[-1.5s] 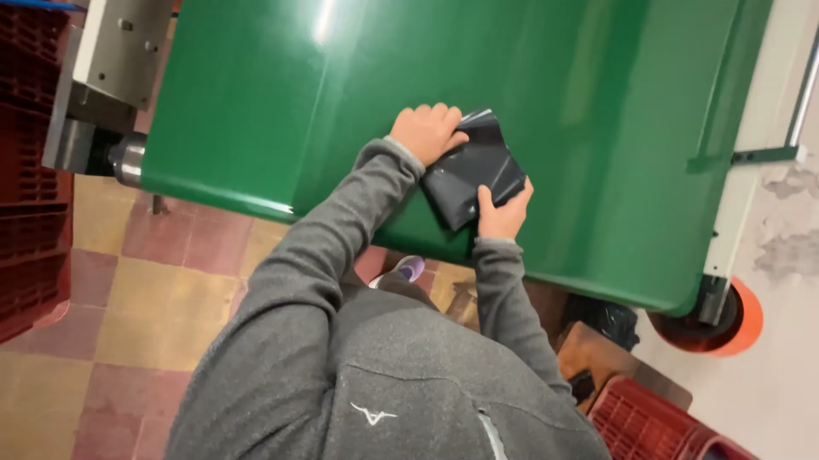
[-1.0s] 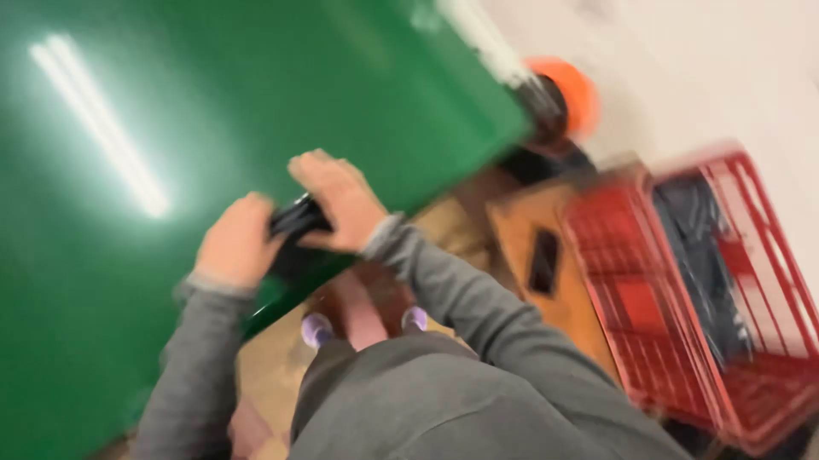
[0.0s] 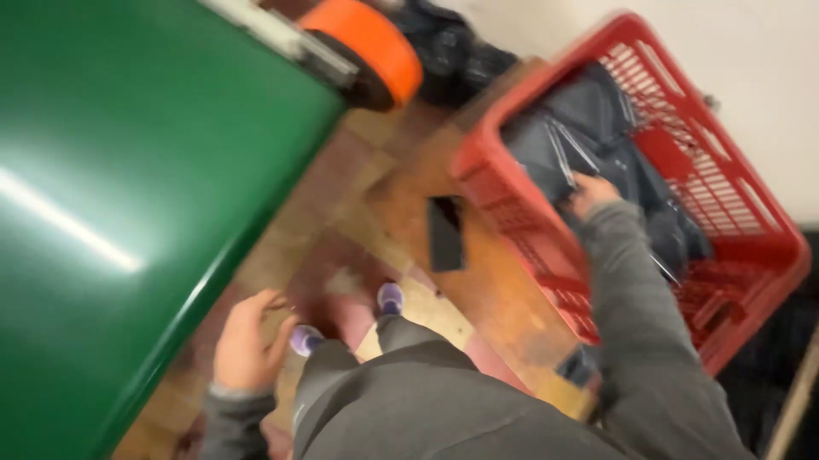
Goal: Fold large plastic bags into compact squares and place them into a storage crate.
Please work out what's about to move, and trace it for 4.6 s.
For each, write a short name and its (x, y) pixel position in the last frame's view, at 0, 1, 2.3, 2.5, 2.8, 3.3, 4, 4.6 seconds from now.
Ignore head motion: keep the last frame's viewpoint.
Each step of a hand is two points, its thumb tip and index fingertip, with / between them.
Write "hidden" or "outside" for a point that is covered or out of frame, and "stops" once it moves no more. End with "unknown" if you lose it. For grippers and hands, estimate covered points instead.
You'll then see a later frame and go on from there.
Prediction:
glossy dark plastic bag: hidden outside (73, 427) (121, 394) (108, 398) (121, 420) (159, 385) (220, 335)
left hand: (293, 320)/(273, 292) (125, 419)/(32, 420) outside outside outside outside/(61, 424) (161, 388)/(105, 380) (226, 416)/(227, 405)
right hand: (570, 194)/(557, 182) (111, 343)/(110, 334) (74, 354)/(64, 339) (80, 329)/(84, 304) (36, 344)/outside (59, 374)/(44, 377) (112, 439)/(71, 403) (245, 408)/(218, 408)

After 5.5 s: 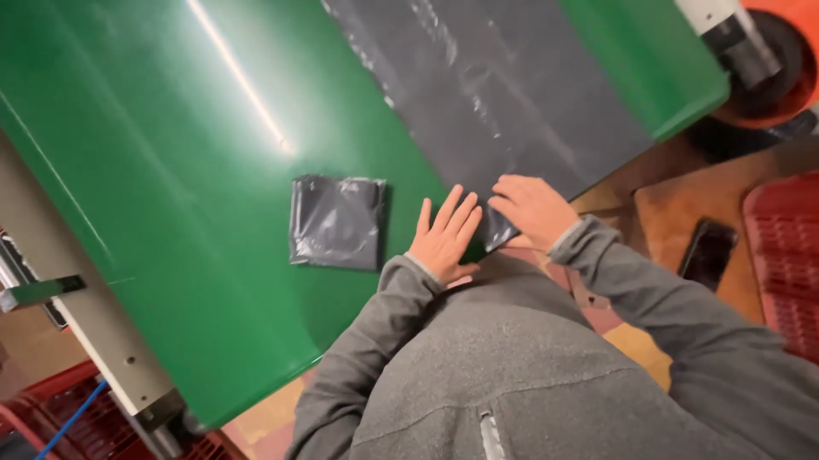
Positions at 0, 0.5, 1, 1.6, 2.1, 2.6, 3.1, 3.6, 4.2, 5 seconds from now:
glossy dark plastic bag: (338, 222) (338, 222) (338, 222) (338, 222) (338, 222) (338, 222) (338, 222) (338, 222) (319, 196) (516, 300)
matte dark gray plastic bag: (493, 89) (383, 152) (353, 196) (337, 177) (360, 180) (373, 181) (420, 176) (469, 171) (303, 196) (554, 338)
left hand: (474, 268)/(476, 210) (435, 286)/(436, 273) (285, 217)/(280, 216) (313, 208)/(317, 193) (305, 225)/(305, 210) (393, 256)/(391, 249) (384, 175)/(384, 176) (440, 172)/(425, 165) (273, 185)/(252, 187) (545, 327)/(580, 322)
right hand: (501, 242)/(492, 200) (566, 197)/(551, 186) (333, 114)/(331, 106) (335, 110)/(318, 94) (439, 182)/(420, 173) (419, 248)/(390, 224) (469, 191)/(460, 177) (519, 179)/(524, 169) (332, 204)/(344, 158) (568, 319)/(593, 294)

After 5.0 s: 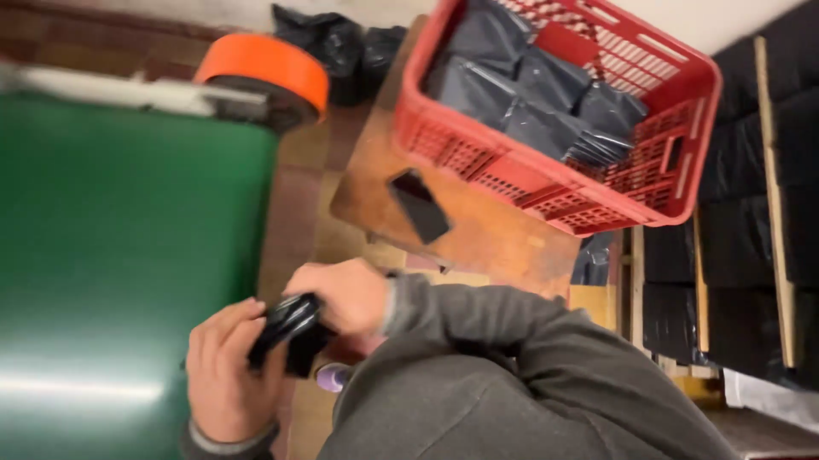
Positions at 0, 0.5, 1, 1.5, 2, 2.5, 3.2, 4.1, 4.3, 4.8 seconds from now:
glossy dark plastic bag: (292, 332) (500, 39) (485, 66) hidden hidden hidden hidden hidden hidden hidden
matte dark gray plastic bag: (297, 335) (500, 42) hidden hidden hidden hidden hidden hidden hidden hidden
left hand: (266, 343)/(250, 322) (322, 313)/(300, 289) (314, 356)/(285, 347) outside outside outside outside outside outside outside
right hand: (321, 302)/(292, 279) (528, 41)/(541, 20) outside (235, 402)/(213, 392) outside outside outside outside outside outside

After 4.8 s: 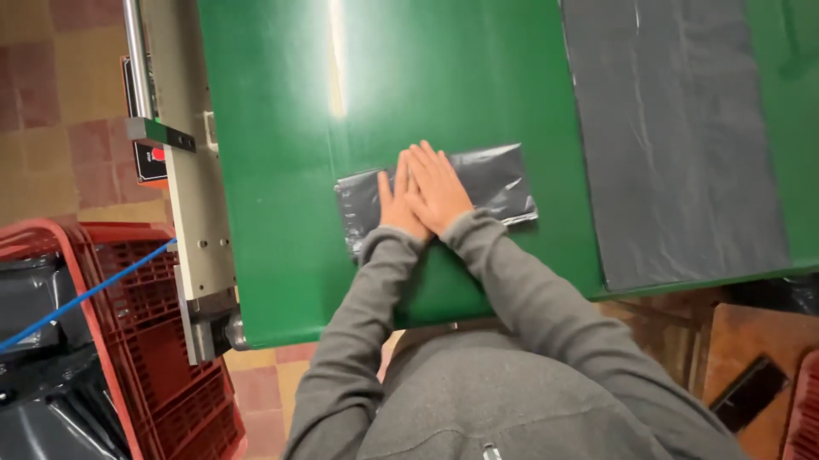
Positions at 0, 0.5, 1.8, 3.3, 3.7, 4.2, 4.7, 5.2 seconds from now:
glossy dark plastic bag: (438, 198) (455, 217) (427, 201) stops
matte dark gray plastic bag: (674, 134) (674, 134) (644, 134) (605, 142) (642, 136) (673, 170) (653, 163) (547, 178)
left hand: (433, 200)/(419, 160) (401, 275)/(402, 261) (601, 276)/(605, 260) (462, 151)/(504, 136) (565, 194)/(538, 157) (634, 185)/(626, 195) (623, 139)/(605, 126) (524, 181)/(505, 169)
right hand: (412, 198)/(412, 153) (429, 282)/(416, 245) (650, 282)/(654, 247) (669, 127)/(669, 122) (682, 171)/(681, 165) (635, 235)/(621, 219) (667, 192)/(659, 182) (568, 193)/(581, 160)

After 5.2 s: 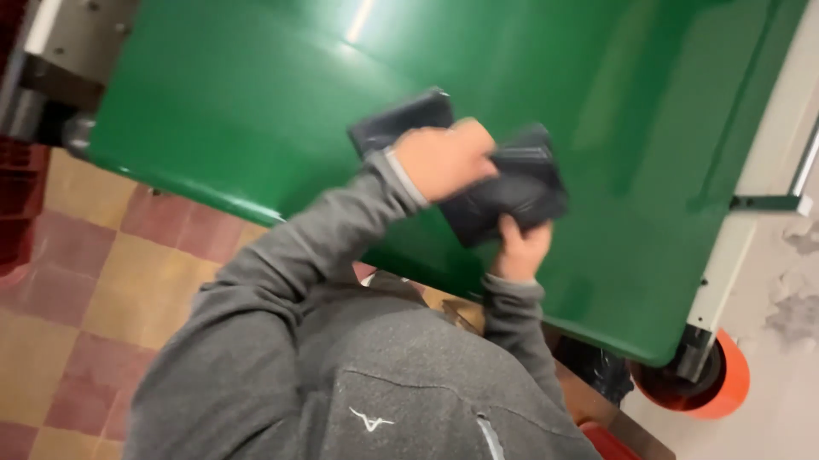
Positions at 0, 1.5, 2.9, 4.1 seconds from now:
glossy dark plastic bag: (399, 121) outside hidden hidden
matte dark gray plastic bag: (505, 189) outside hidden hidden
left hand: (493, 175)/(483, 155) (692, 445)/(731, 447) (421, 304)/(427, 291) (267, 161)/(278, 149)
right hand: (508, 217)/(531, 196) outside (525, 306)/(539, 294) (326, 155)/(313, 122)

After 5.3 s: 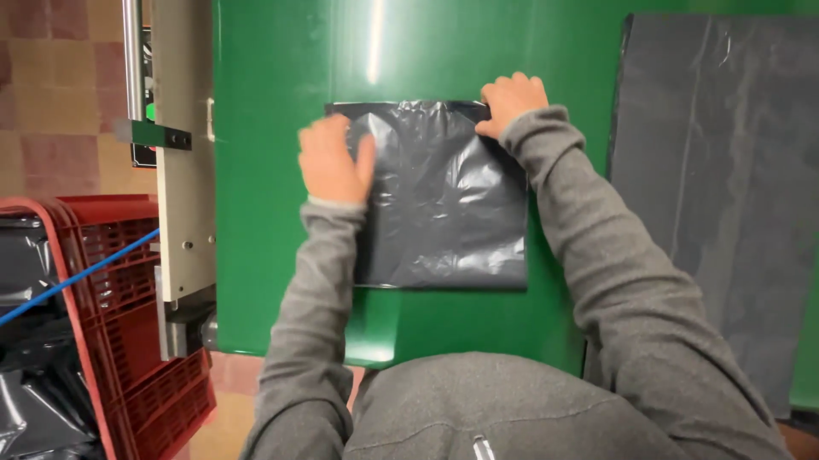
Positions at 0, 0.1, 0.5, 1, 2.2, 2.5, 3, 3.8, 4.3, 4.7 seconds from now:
glossy dark plastic bag: (435, 194) (428, 191) (436, 272) (454, 329) (511, 307) stops
matte dark gray plastic bag: (717, 198) (717, 198) (717, 198) (717, 198) (717, 198) (632, 195) (559, 210) (559, 201) (598, 225) (608, 224)
left hand: (374, 142)/(352, 122) (388, 169)/(389, 156) (315, 202)/(357, 197) (382, 308)/(380, 305) (600, 349)/(631, 313) (590, 327)/(597, 315) (462, 189)/(464, 185) (534, 217)/(513, 189) (496, 230)/(485, 206) (550, 276)/(555, 264)
right hand: (479, 129)/(489, 102) (473, 129)/(475, 110) (492, 281)/(486, 276) (463, 325)/(450, 302) (661, 338)/(688, 288) (713, 303)/(718, 278) (626, 137)/(630, 126) (583, 124)/(583, 109) (657, 249)/(651, 237) (663, 254)/(657, 240)

